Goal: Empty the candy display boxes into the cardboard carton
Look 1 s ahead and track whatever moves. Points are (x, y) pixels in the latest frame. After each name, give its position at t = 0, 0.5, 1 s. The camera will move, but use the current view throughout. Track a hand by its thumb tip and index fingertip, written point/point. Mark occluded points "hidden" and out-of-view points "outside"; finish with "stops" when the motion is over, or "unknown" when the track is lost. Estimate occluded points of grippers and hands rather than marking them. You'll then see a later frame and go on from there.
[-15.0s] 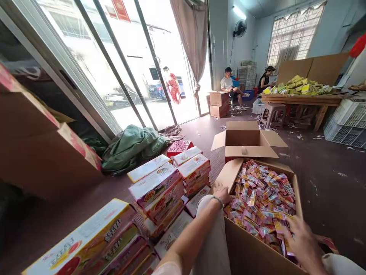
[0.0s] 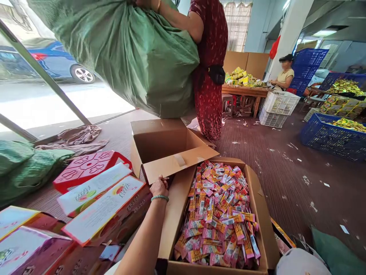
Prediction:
empty open cardboard carton: (168, 150) (174, 148) (178, 141)
left hand: (163, 175)/(161, 177) (177, 168)/(177, 171) (177, 159)/(182, 162)

